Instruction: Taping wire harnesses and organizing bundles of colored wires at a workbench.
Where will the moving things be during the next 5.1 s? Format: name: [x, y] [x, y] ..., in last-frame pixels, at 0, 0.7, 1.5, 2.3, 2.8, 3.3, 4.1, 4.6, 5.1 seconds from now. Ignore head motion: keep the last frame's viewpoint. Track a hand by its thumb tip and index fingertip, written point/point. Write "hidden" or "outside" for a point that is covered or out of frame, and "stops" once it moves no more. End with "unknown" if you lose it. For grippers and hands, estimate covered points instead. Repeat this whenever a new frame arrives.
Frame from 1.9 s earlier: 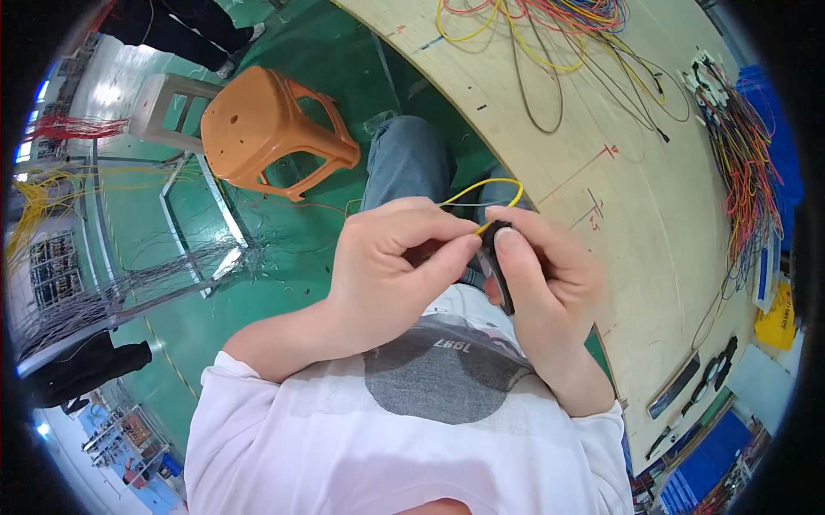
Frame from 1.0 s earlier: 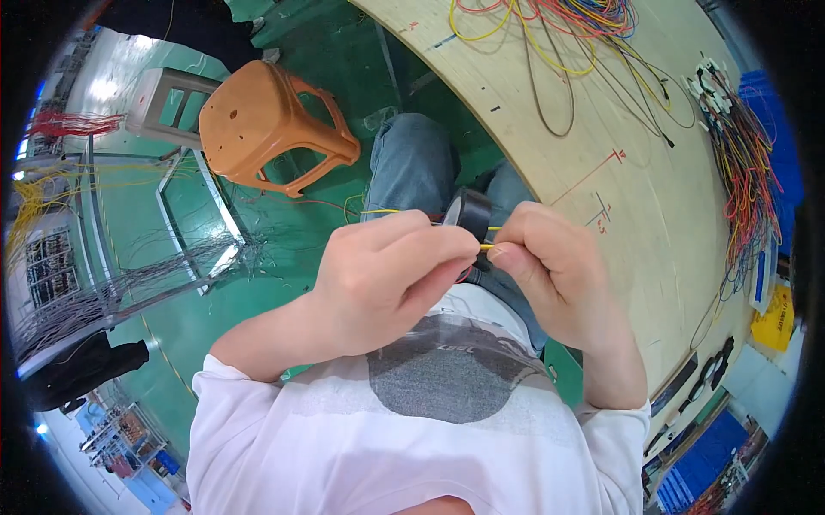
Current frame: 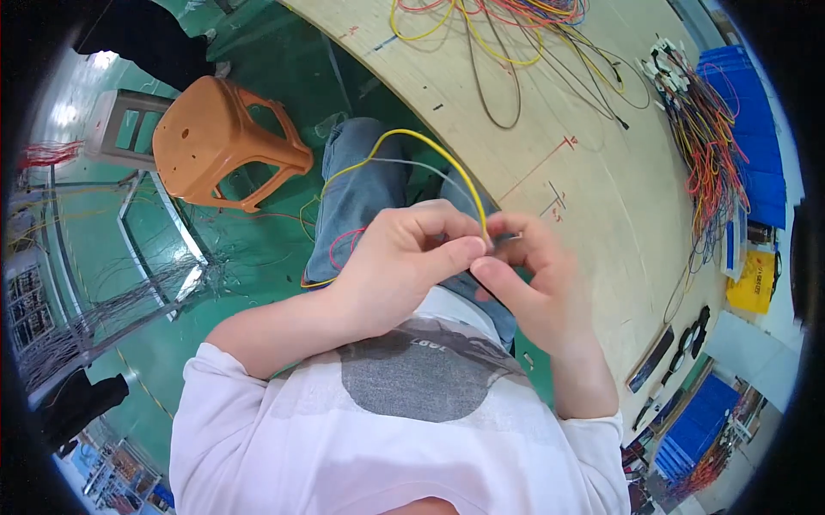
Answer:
black electrical tape roll: [503, 247] [638, 251] [623, 212] stops
multicolored wire harness with black-wrapped branch: [474, 232] [377, 253] [350, 252] [379, 215] [398, 225] [386, 191] [392, 172] [368, 136] [367, 137]
left hand: [481, 248]/[480, 245] [83, 209]/[98, 183] [250, 237]/[282, 221] [309, 206]/[310, 164] [374, 257]/[365, 251] [366, 173]/[376, 152] [355, 106]/[396, 108] [365, 123]/[392, 140] [366, 136]/[399, 154]
right hand: [481, 265]/[494, 238] [641, 248]/[634, 243] [409, 182]/[391, 202] [348, 230]/[363, 151] [416, 190]/[400, 181] [395, 148]/[372, 201] [408, 50]/[403, 59] [381, 71]/[341, 106] [381, 25]/[404, 55]

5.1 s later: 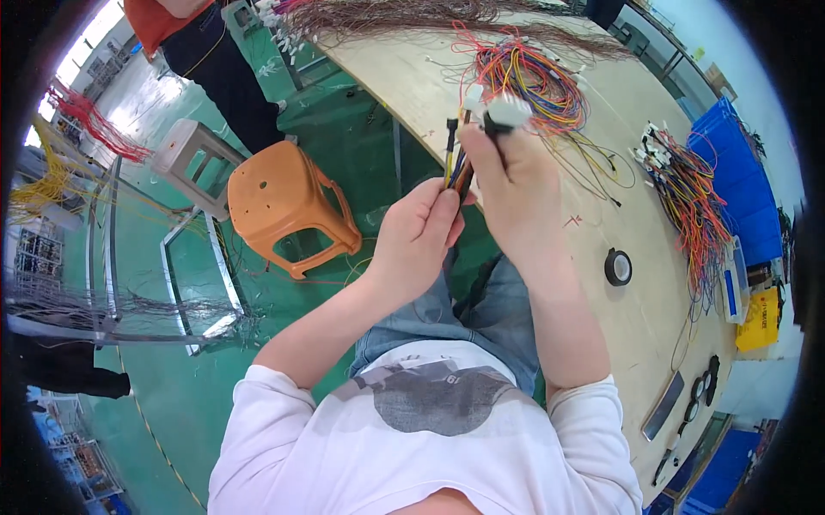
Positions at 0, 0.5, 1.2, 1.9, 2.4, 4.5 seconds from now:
multicolored wire harness with black-wrapped branch: [456, 193] [256, 158] [320, 146] [162, 20] outside [241, 88]
left hand: [454, 194]/[469, 210] [193, 26]/[213, 54] [327, 230]/[333, 187] unknown
right hand: [476, 134]/[480, 151] [288, 193]/[306, 234] [329, 97]/[381, 129] [329, 37]/[313, 41] outside [358, 179]/[386, 193]

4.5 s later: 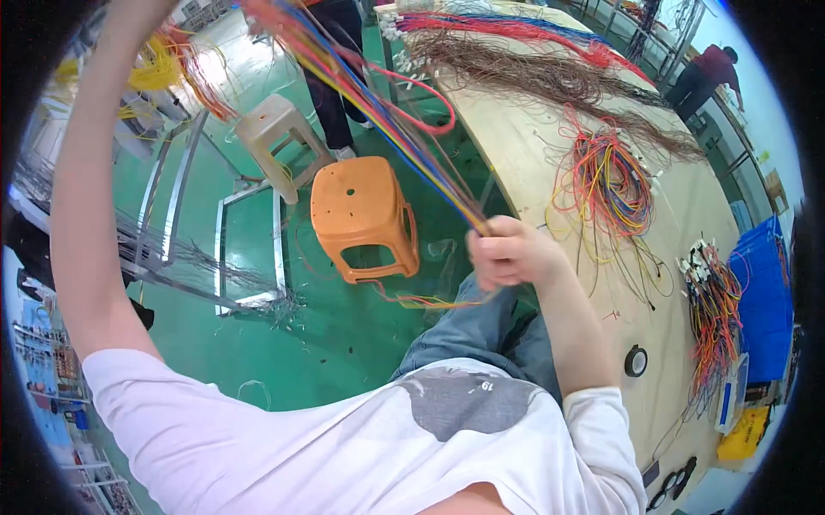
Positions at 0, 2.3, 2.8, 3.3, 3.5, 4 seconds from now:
multicolored wire harness with black-wrapped branch: [393, 129] [336, 115] [374, 104] [454, 74] [282, 111] [450, 161]
right hand: [476, 250]/[492, 266] [381, 142]/[368, 128] [410, 107]/[389, 109] [560, 197]/[558, 207] [604, 212]/[600, 216] [409, 90]/[407, 83]

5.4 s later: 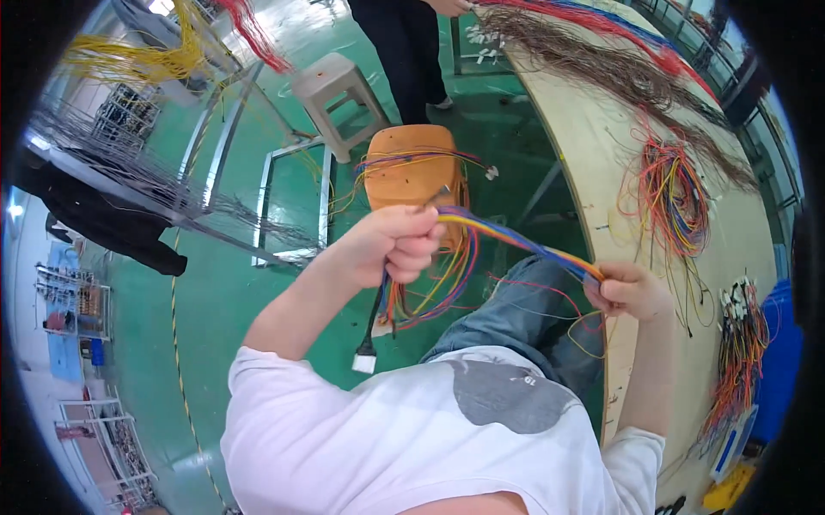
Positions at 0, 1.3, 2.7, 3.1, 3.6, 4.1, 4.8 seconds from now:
multicolored wire harness with black-wrapped branch: [458, 232] [445, 269] [413, 202] [500, 255] [549, 258] [523, 207] [548, 215]
left hand: [432, 214]/[425, 236] [436, 270]/[426, 278] [408, 165]/[425, 171] [515, 274]/[507, 270] [539, 260]/[533, 232] [511, 199]/[509, 187] [545, 242]/[536, 209]
right hand: [601, 282]/[598, 294] [588, 254]/[592, 266] [496, 230]/[500, 234] [538, 242]/[548, 237] [573, 200]/[578, 198] [542, 271]/[538, 265] [555, 240]/[563, 239]

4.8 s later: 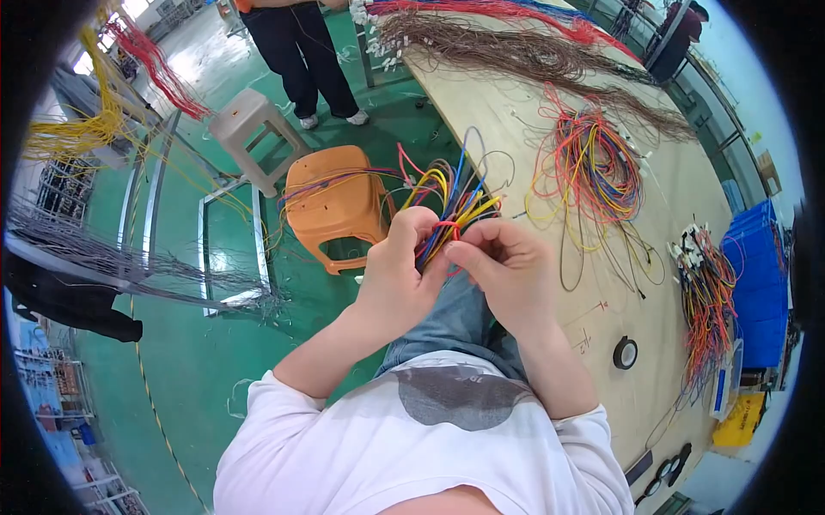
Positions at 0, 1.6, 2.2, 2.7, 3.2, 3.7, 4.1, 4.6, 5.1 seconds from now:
multicolored wire harness with black-wrapped branch: [445, 225] [455, 236] [521, 344] [534, 340] [584, 85] [699, 285] hidden hidden hidden
multicolored wire harness with white connectors: [335, 180] [335, 180] [335, 180] [335, 180] [335, 180] [335, 180] [335, 180] [338, 189] [430, 283]
left hand: [449, 253]/[432, 222] [460, 258]/[433, 239] [496, 259]/[516, 283] [475, 402]/[470, 398] [607, 67]/[595, 77] [685, 315]/[687, 300] [408, 191]/[409, 176] [372, 182]/[370, 180] [417, 307]/[411, 332]
right hand: [455, 250]/[464, 247] [506, 240]/[526, 231] [542, 177]/[531, 205] [634, 375]/[626, 390] [619, 395]/[634, 391] [585, 419]/[594, 418] [606, 422]/[614, 420] [604, 437]/[618, 427] [585, 332]/[561, 329]

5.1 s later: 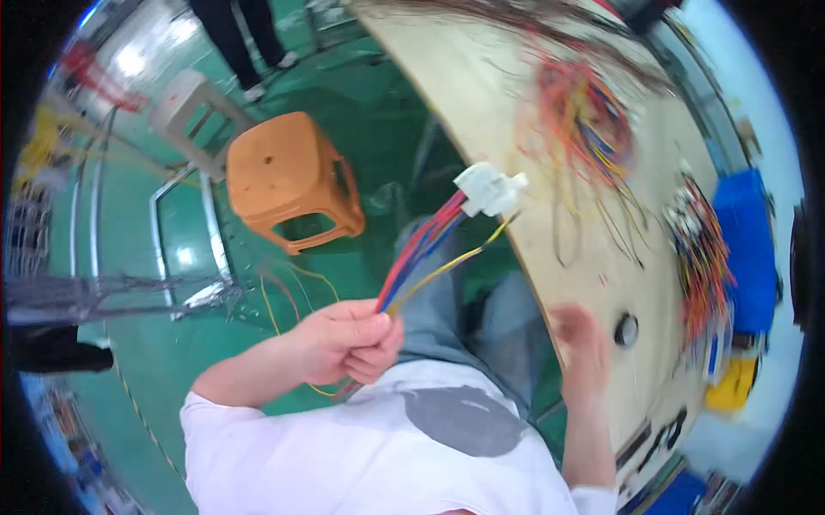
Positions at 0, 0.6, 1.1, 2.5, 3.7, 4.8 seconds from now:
black electrical tape roll: [627, 330] [627, 330] [627, 330] [627, 333] [593, 380] [593, 379]
multicolored wire harness with white connectors: [400, 283] [597, 427] [587, 359] [582, 334] [590, 334] [590, 334]
left hand: [385, 316]/[381, 348] [553, 404]/[549, 417] [551, 365]/[550, 370] [564, 352]/[574, 345] [580, 332]/[579, 326] [582, 325]/[580, 321]
right hand: [592, 322]/[562, 316] [673, 373]/[656, 351] [618, 329]/[649, 306] [609, 354]/[624, 342] [583, 358]/[578, 374] [586, 354]/[580, 372]

